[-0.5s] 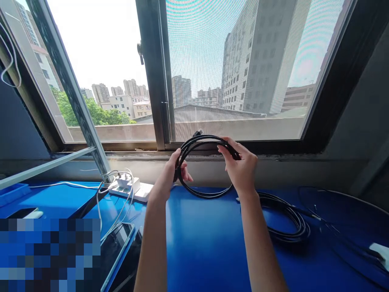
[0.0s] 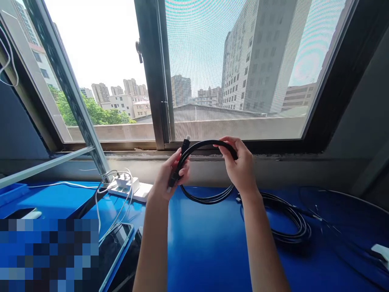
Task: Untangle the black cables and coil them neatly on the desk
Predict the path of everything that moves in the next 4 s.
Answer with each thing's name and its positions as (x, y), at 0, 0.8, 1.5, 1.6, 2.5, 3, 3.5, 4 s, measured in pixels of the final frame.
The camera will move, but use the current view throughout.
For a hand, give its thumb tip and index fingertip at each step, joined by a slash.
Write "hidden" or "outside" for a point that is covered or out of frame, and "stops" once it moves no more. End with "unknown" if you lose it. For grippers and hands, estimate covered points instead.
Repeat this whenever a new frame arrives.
small coiled black cable: (205, 171) (206, 173) (210, 181) (210, 180) (216, 182) (209, 184) (207, 206) (201, 215)
left hand: (183, 147)/(187, 163) (194, 156)/(203, 162) (195, 165)/(207, 172) (192, 157)/(205, 170) (203, 152)/(201, 171) (205, 161)/(210, 172) (192, 180)/(193, 184) (228, 240)/(221, 230)
right hand: (218, 144)/(215, 142) (214, 146)/(207, 141) (211, 157)/(209, 159) (212, 156)/(212, 160) (204, 156)/(212, 154) (207, 148)/(208, 156) (201, 180)/(201, 168) (202, 194)/(204, 192)

